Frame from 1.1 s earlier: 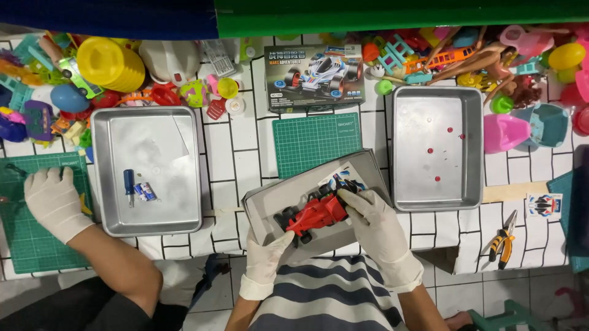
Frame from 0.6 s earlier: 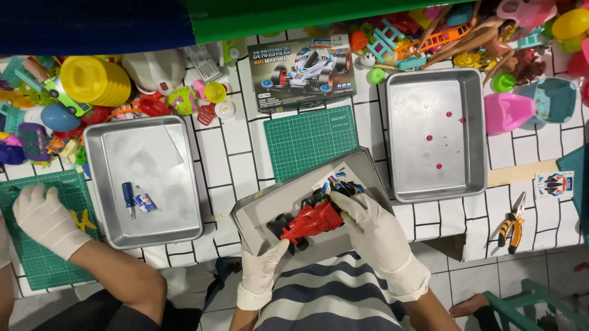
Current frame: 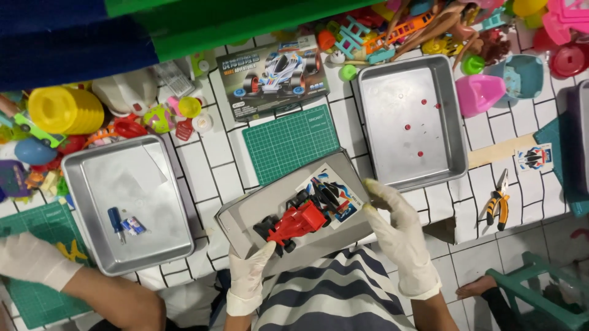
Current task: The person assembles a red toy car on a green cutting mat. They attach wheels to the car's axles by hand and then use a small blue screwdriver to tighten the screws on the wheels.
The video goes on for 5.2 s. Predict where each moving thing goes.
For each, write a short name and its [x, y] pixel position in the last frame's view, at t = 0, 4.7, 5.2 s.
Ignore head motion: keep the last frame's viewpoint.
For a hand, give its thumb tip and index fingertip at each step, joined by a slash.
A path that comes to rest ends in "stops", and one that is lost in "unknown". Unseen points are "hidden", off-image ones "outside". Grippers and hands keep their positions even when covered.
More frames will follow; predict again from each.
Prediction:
red toy car: [296, 222] [286, 185] [285, 177]
gray cardboard box tray: [294, 213] [286, 183] [286, 183]
car sticker sheet: [329, 196] [284, 151] [284, 151]
left hand: [263, 258]/[239, 231] [256, 239]/[246, 229] [294, 187]/[271, 152]

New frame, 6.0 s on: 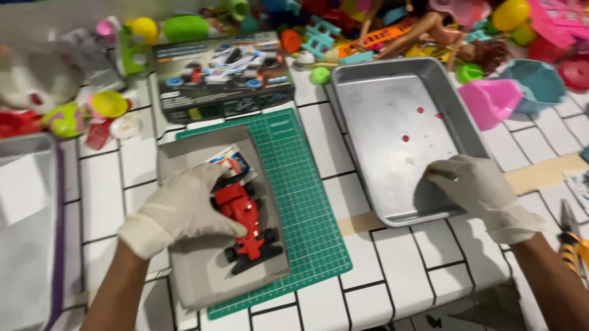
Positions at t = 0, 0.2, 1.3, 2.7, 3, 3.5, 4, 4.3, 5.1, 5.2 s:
red toy car: [241, 217] [246, 215] [265, 217] [272, 223] [265, 220] [249, 218] [253, 198] [258, 192] [267, 192] [268, 192]
small red roller wheel: [431, 171] [401, 171] [232, 172] [238, 175] [236, 171] [234, 163] stops
small red roller wheel: [406, 139] [406, 139] [406, 139] [406, 139] [406, 139] [402, 135] [377, 136] [292, 215] [259, 243] [267, 242]
left hand: [244, 234]/[230, 176] [243, 233]/[224, 174] [229, 238]/[223, 178] [226, 233]/[223, 188] [220, 236]/[217, 191] [238, 232]/[225, 168] [232, 214]/[221, 152] [233, 213]/[219, 165] [228, 220]/[207, 185] [230, 221]/[210, 183]
right hand: [434, 176]/[429, 171] [429, 176]/[426, 171] [245, 176]/[234, 164] [243, 182]/[253, 180] [247, 175]/[253, 175] [411, 137]/[405, 128] [383, 139]/[375, 132] [298, 215]/[286, 214] [269, 237]/[256, 241] [272, 236]/[261, 237]

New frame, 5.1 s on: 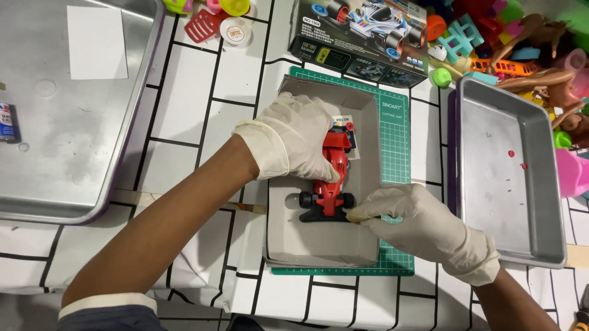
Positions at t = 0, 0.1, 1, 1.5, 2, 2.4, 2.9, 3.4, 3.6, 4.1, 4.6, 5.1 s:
red toy car: [333, 167] [334, 168] [335, 170] [334, 169] [335, 170] [338, 169] [332, 164] [335, 155] [337, 155] [336, 153] [338, 148] [349, 149]
small red roller wheel: [349, 126] [349, 126] [349, 126] [349, 126] [349, 126] [349, 126] [349, 124] [365, 128] [363, 127] [362, 127] [363, 125] [388, 114]
small red roller wheel: [351, 219] [355, 220] [352, 223] [353, 220] [354, 220] [361, 221] [360, 219] [346, 214] [341, 213] [341, 212] [342, 208] [359, 229]
small red roller wheel: [511, 154] [511, 154] [511, 154] [511, 154] [511, 154] [511, 154] [511, 154] [493, 148] [485, 146] [457, 138] [424, 151] [380, 178]
left hand: [336, 183]/[319, 138] [338, 186]/[319, 137] [337, 187]/[321, 137] [339, 184]/[321, 134] [341, 186]/[321, 142] [344, 187]/[334, 126] [353, 183]/[305, 170] [342, 169]/[311, 154] [348, 172]/[314, 160] [352, 165]/[322, 159] [344, 164]/[322, 148] [363, 172]/[320, 151]
right hand: [367, 217]/[350, 216] [365, 218]/[350, 213] [362, 222]/[352, 217] [362, 221]/[355, 212] [351, 217]/[362, 219] [423, 204]/[419, 196] [538, 161]/[536, 154] [523, 144]/[516, 143] [527, 131]/[525, 126] [460, 143]/[458, 131] [420, 159]/[422, 138] [384, 187]/[377, 168]

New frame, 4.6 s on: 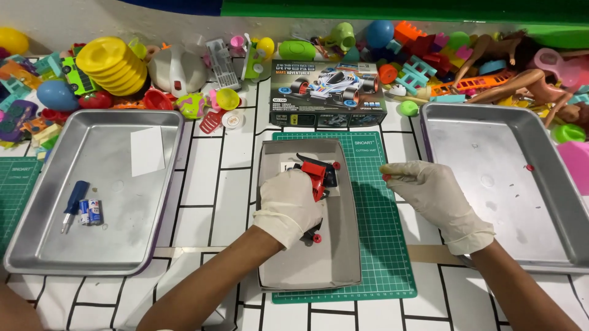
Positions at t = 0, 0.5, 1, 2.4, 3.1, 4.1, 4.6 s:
red toy car: [313, 188] [302, 188] [352, 253] [342, 241] [349, 238] [356, 228] [374, 236]
small red roller wheel: [336, 165] [337, 156] [382, 259] [383, 256] [388, 254] [375, 259] [392, 268]
small red roller wheel: [317, 238] [305, 248] hidden hidden hidden hidden hidden
small red roller wheel: [387, 177] [351, 207] [372, 191] [359, 207] [366, 207] [387, 217] [399, 223]
small red roller wheel: [529, 167] [529, 167] [529, 167] [529, 167] [529, 167] [510, 168] [500, 169]
left hand: [319, 201]/[301, 191] [312, 204]/[283, 194] [331, 278]/[315, 247] [334, 271]/[322, 226] [338, 271]/[331, 213] [327, 230]/[348, 211] [355, 223]/[364, 215]
right hand: [385, 184]/[384, 166] [354, 214]/[349, 199] [372, 197]/[371, 189] [364, 212]/[357, 200] [379, 207]/[377, 207] [541, 165]/[538, 173] [501, 175]/[506, 170]

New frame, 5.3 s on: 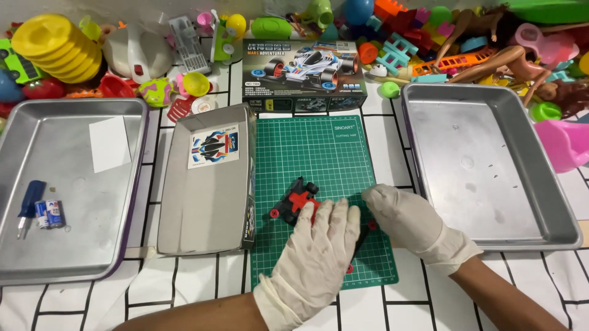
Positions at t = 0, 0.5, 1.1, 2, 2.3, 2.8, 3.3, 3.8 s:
red toy car: [308, 210] [320, 207] [323, 243] [326, 244] stops
small red roller wheel: [349, 268] [329, 277] [296, 290] [299, 292] stops
small red roller wheel: [274, 213] [285, 193] [291, 195] stops
small red roller wheel: [372, 225] [366, 251] [346, 287] [349, 288] stops
left hand: [354, 246]/[352, 208] [340, 251]/[343, 243] [325, 280]/[318, 227] stops
right hand: [384, 201]/[382, 207] [372, 204]/[364, 200] [345, 202]/[344, 188] [343, 202]/[340, 192] [341, 201]/[336, 190] [340, 199]/[336, 188] [340, 196]/[334, 188] [369, 200]/[349, 204]

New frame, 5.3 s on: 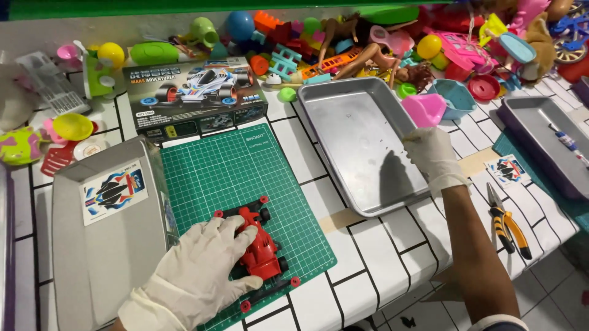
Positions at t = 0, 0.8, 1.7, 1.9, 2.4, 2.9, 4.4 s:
red toy car: [257, 245] [250, 222] [255, 213] stops
small red roller wheel: [246, 306] [254, 273] [263, 261] stops
small red roller wheel: [218, 214] [202, 203] [200, 201] stops
small red roller wheel: [295, 281] [290, 241] [289, 225] [289, 226] [288, 226] [288, 225] hidden
small red roller wheel: [264, 200] [240, 179] [231, 173] stops
left hand: [261, 285]/[252, 231] [260, 255]/[248, 211] [267, 241]/[242, 206] [267, 241]/[242, 206] [266, 240]/[242, 204] [268, 239]/[242, 207] [264, 244]/[243, 206]
right hand: [408, 144]/[400, 141] [335, 203]/[330, 190] [297, 231]/[293, 218] [299, 230]/[294, 219] [295, 224]/[291, 223] [299, 221]/[295, 223] [304, 223]/[300, 221]

